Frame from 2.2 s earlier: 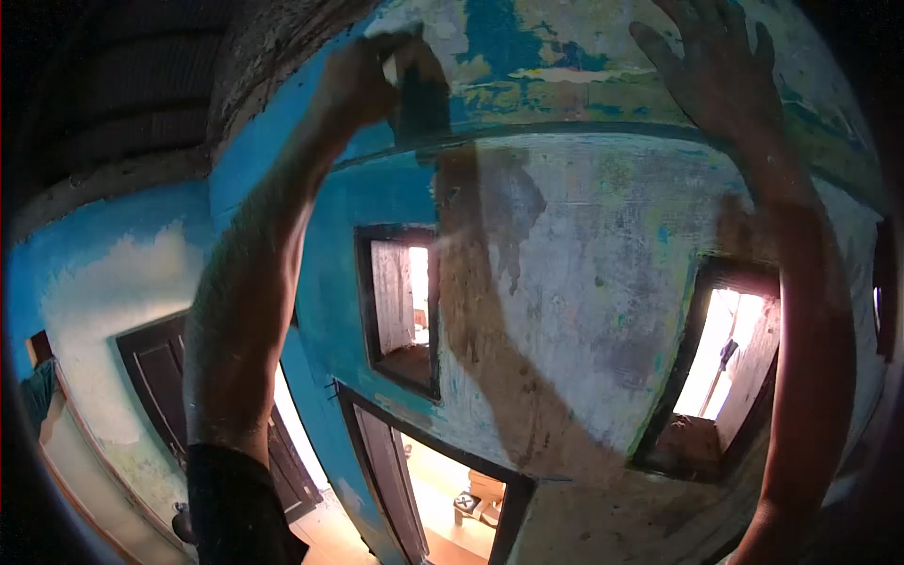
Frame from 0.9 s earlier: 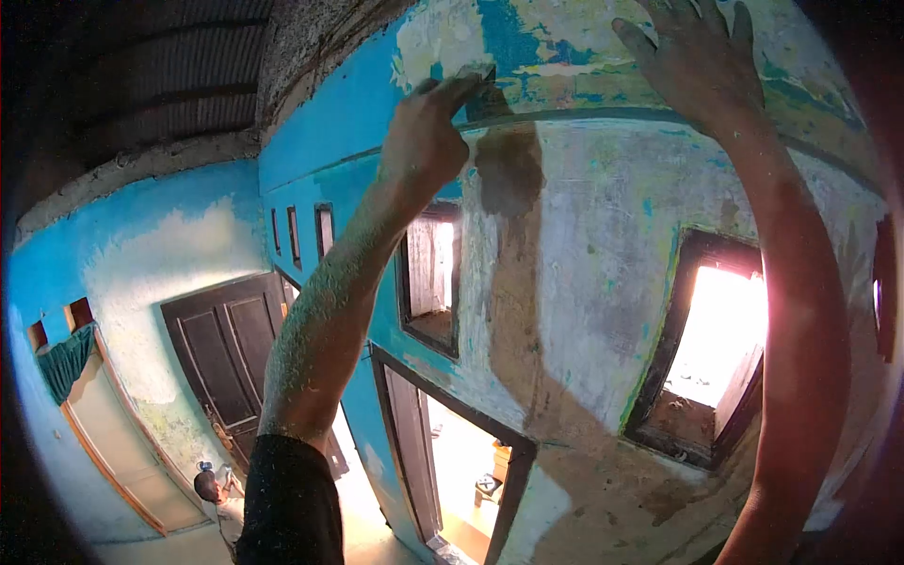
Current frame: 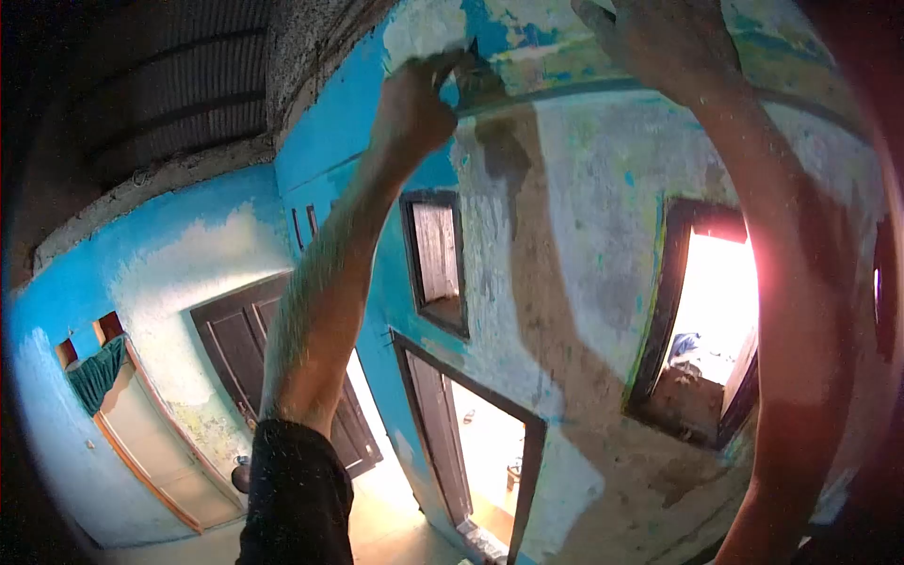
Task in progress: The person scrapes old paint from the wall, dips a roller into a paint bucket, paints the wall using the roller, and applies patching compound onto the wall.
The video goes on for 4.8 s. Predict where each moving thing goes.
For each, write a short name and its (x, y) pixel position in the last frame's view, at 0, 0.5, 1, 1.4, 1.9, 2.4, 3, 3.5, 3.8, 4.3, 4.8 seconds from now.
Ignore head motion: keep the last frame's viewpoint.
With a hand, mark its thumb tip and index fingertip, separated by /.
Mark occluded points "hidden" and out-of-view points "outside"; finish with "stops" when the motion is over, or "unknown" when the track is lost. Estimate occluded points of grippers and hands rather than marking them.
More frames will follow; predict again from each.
paint scraper with dark handle: (460, 56) (456, 22) (475, 56) (475, 80) (487, 63) (490, 67) (494, 72) (499, 64) (502, 58) (536, 55) (530, 66)
left hand: (445, 93)/(460, 53) (442, 73)/(463, 25) (449, 102)/(475, 56) (446, 129)/(470, 76) (460, 116)/(487, 64) (463, 81)/(480, 35) (475, 116)/(493, 70) (452, 45)/(483, 3) (473, 110)/(508, 60) (499, 102)/(537, 60) (490, 108)/(528, 54)

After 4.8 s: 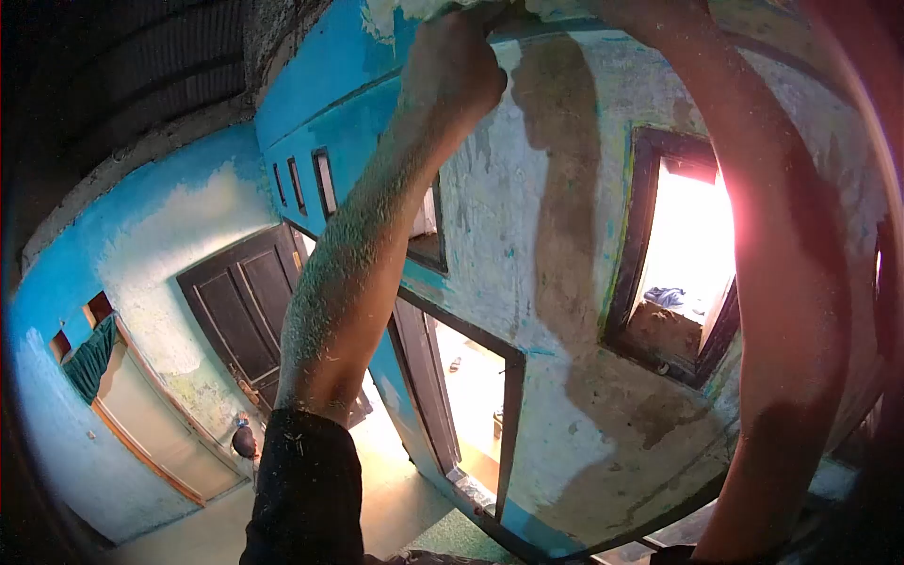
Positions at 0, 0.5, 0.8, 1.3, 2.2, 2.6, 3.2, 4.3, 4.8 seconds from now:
paint scraper with dark handle: (500, 7) (491, 13) outside outside (378, 38) (382, 41) (389, 46) (395, 67) (365, 74)
left hand: (460, 44)/outside (463, 52)/(500, 8) (475, 21)/outside (470, 26)/(499, 5) (363, 80)/(384, 40) (370, 59)/(391, 25) (371, 83)/(395, 48) (383, 106)/(392, 66) (354, 105)/(370, 70)

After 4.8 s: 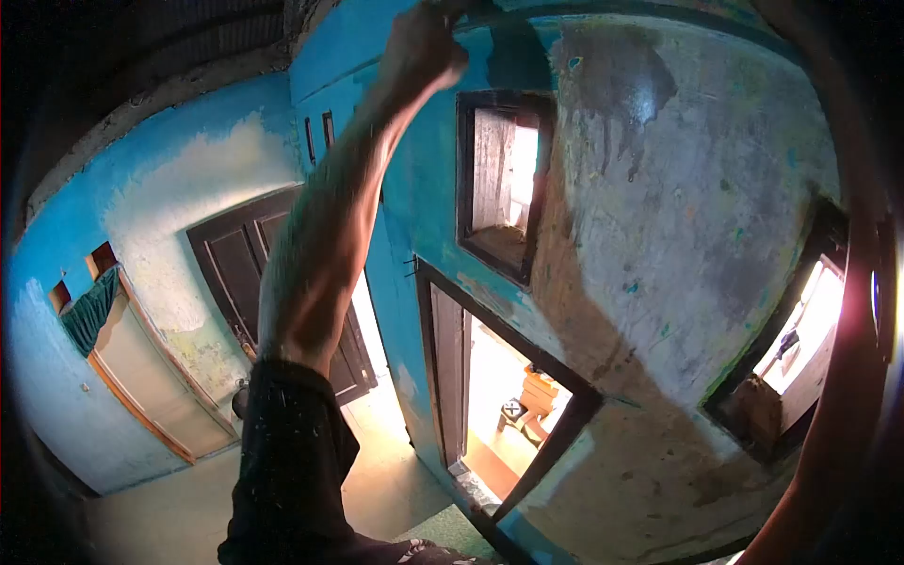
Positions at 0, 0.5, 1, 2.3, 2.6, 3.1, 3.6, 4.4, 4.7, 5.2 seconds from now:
paint scraper with dark handle: (466, 7) outside outside outside outside hidden hidden (613, 138) (630, 61) outside
left hand: (444, 45)/(474, 5) (431, 8)/outside (446, 5)/outside (438, 27)/outside (455, 24)/outside (456, 51)/(482, 6) (454, 45)/(490, 1) (604, 74)/(633, 74) (645, 62)/(671, 97) outside/(667, 2)

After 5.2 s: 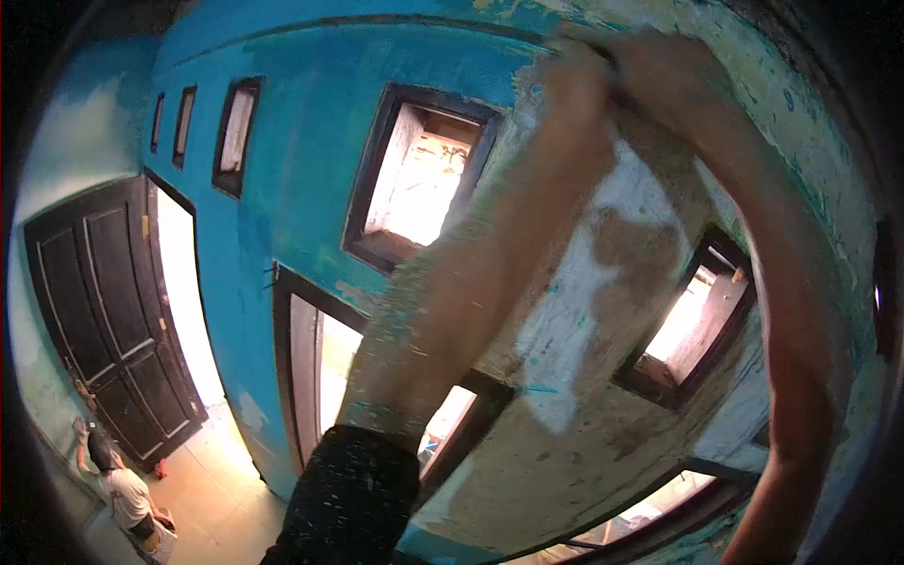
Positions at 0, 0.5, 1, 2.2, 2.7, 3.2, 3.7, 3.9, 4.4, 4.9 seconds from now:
paint scraper with dark handle: (593, 51) (593, 39) (632, 63) (617, 62) (660, 82) (583, 31) (674, 76) (649, 45) (656, 82) (579, 24)
left hand: (630, 69)/(637, 75) (621, 58)/(625, 63) (648, 93)/(647, 89) (629, 89)/(615, 85) (665, 99)/(649, 90) (608, 50)/(606, 58) (686, 95)/(688, 101) (658, 58)/(678, 71) (658, 94)/(650, 94) (620, 72)/(612, 53)
right hand: (627, 75)/(619, 53) (639, 73)/(616, 35) (662, 97)/(651, 67) (631, 87)/(623, 55) (679, 94)/(668, 70) (617, 60)/(614, 45) (700, 107)/(695, 84) (683, 79)/(682, 60) (674, 105)/(671, 78) (673, 63)/(666, 46)

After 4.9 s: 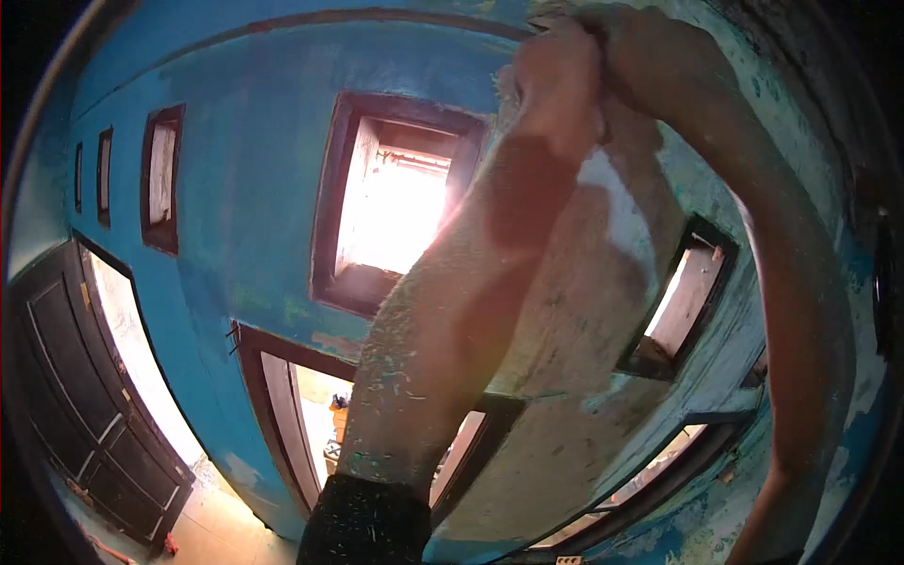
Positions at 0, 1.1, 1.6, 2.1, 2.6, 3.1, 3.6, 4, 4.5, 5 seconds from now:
paint scraper with dark handle: (568, 20) (658, 98) (586, 66) (598, 55) (645, 91) (601, 66) (635, 149) (624, 172) (597, 67) (627, 60)
left hand: (614, 73)/(600, 50) (648, 109)/(636, 96) (586, 82)/(571, 79) (595, 71)/(579, 75) (575, 85)/(548, 80) (605, 100)/(591, 98) (615, 110)/(622, 131) (592, 102)/(590, 124) (605, 95)/(604, 87) (562, 152)/(568, 119)
right hand: (673, 68)/(659, 46) (694, 115)/(675, 85) (630, 94)/(611, 64) (639, 82)/(617, 58) (659, 105)/(633, 80) (635, 90)/(625, 69) (772, 227)/(739, 120) (685, 153)/(649, 90) (627, 80)/(619, 48) (644, 68)/(629, 46)

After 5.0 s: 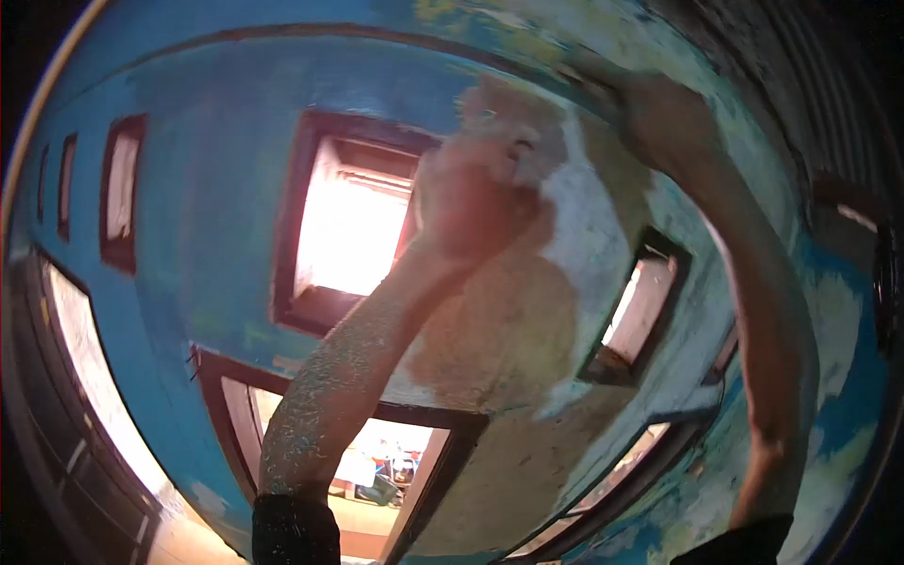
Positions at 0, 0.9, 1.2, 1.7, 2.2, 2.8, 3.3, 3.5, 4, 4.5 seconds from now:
paint scraper with dark handle: (590, 85) (528, 71) (513, 68) (488, 28) (527, 44) (501, 56) (480, 56) (485, 39) (548, 74) (490, 17)
left hand: (524, 175)/(531, 143) (522, 210)/(510, 210) (518, 229)/(516, 221) (505, 217)/(503, 180) (425, 70)/(390, 17) (456, 223)/(397, 174) (449, 243)/(417, 174) (458, 235)/(408, 175) (456, 232)/(404, 188) (452, 232)/(404, 196)
right hand: (607, 93)/(594, 71) (521, 87)/(520, 68) (500, 82)/(502, 56) (480, 37)/(480, 14) (534, 53)/(528, 29) (494, 62)/(489, 42) (465, 67)/(477, 44) (505, 44)/(490, 24) (529, 74)/(520, 47) (483, 21)/(493, 6)

